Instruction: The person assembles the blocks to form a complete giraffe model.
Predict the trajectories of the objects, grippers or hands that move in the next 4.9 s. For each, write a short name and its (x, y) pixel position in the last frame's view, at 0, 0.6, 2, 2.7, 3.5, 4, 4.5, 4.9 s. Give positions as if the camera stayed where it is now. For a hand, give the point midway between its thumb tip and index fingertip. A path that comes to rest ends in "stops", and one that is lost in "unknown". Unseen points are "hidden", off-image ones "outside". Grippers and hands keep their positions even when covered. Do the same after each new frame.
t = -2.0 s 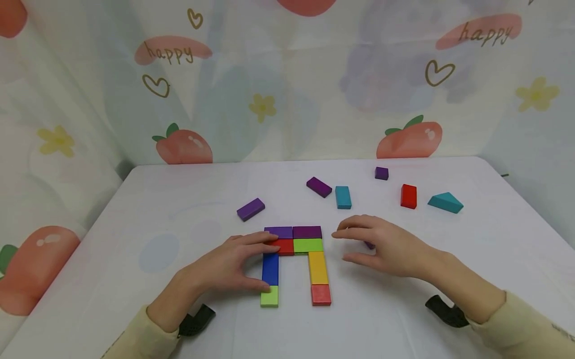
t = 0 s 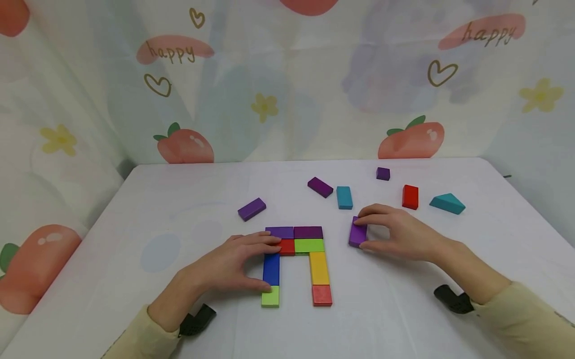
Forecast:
bright purple rectangular block: (358, 232) (341, 234) (335, 233) stops
teal rectangular block: (345, 197) (345, 197) (345, 197) (344, 196) (346, 205) (346, 209) stops
right hand: (367, 236) (349, 238) (349, 216) (349, 197) (350, 205) (352, 206) (351, 208) (351, 195)

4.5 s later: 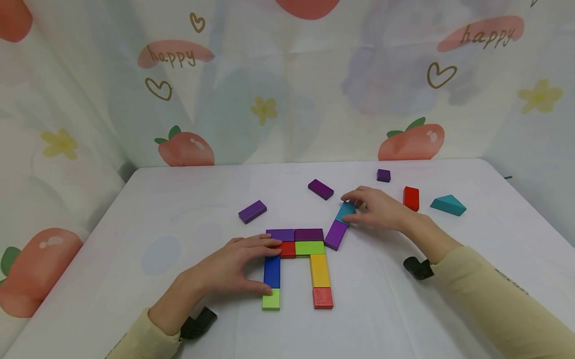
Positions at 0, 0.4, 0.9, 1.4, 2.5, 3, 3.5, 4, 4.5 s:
dark purple rectangular block: (321, 189) (321, 189) (321, 189) (319, 191) (318, 197) (326, 189) (351, 190) stops
right hand: (352, 209) (351, 197) (336, 188) (329, 196) (326, 197) (336, 189) (359, 190) stops

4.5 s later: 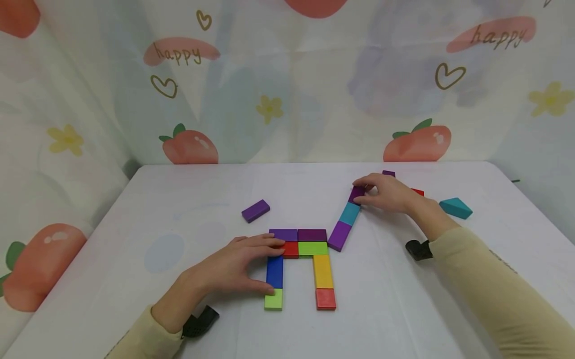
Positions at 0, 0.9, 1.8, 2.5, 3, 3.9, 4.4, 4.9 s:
small purple square block: (389, 174) (389, 174) (386, 180) (363, 182) stops
right hand: (363, 194) (384, 176) (395, 178) (373, 180) stops

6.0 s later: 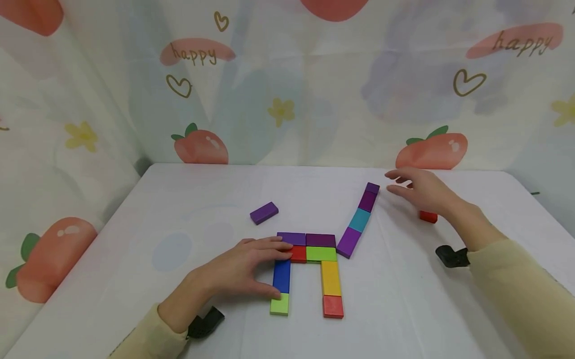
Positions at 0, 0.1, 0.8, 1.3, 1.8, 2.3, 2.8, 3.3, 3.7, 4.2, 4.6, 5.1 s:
small purple square block: (372, 187) (372, 187) (372, 187) (372, 187) (372, 187) (372, 187) (372, 187) (372, 187) (372, 187) (370, 187) (381, 190) (392, 196)
red rectangular block: (429, 215) (429, 215) (429, 215) (428, 209) (428, 209) (424, 209) (411, 210) (396, 209) stops
right hand: (395, 183) (399, 185) (425, 201) (432, 210) (434, 211) (428, 210) (416, 212) (402, 210) (397, 208) (381, 197) (390, 197) (401, 206)

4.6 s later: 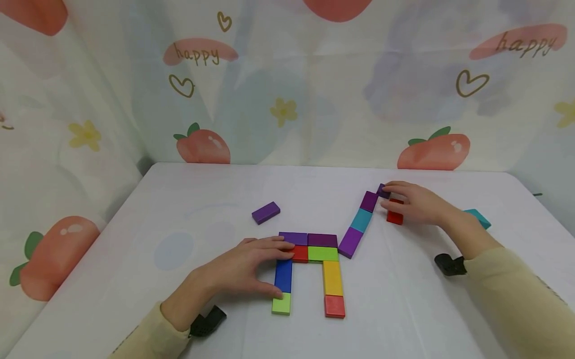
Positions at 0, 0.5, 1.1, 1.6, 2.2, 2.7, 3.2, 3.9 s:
small purple square block: (383, 190) (394, 197) stops
red rectangular block: (395, 213) (395, 210) (392, 203) (379, 181) (374, 185) stops
right hand: (392, 198) (402, 207) (400, 204) (387, 182) (383, 183) (384, 184) (390, 182) (406, 194)

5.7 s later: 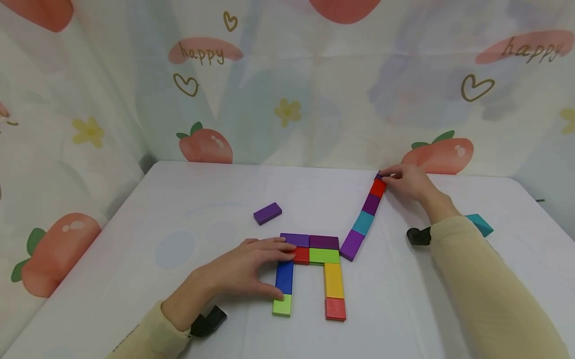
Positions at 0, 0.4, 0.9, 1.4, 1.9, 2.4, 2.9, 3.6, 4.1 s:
teal triangular block: (481, 223) (481, 223) (481, 223) (481, 223) (481, 223) (467, 221) (439, 205) (412, 191) (403, 185)
right hand: (391, 177) (393, 178) (408, 175) (445, 188) (471, 214) (475, 218) (447, 202) (419, 188) (411, 183)

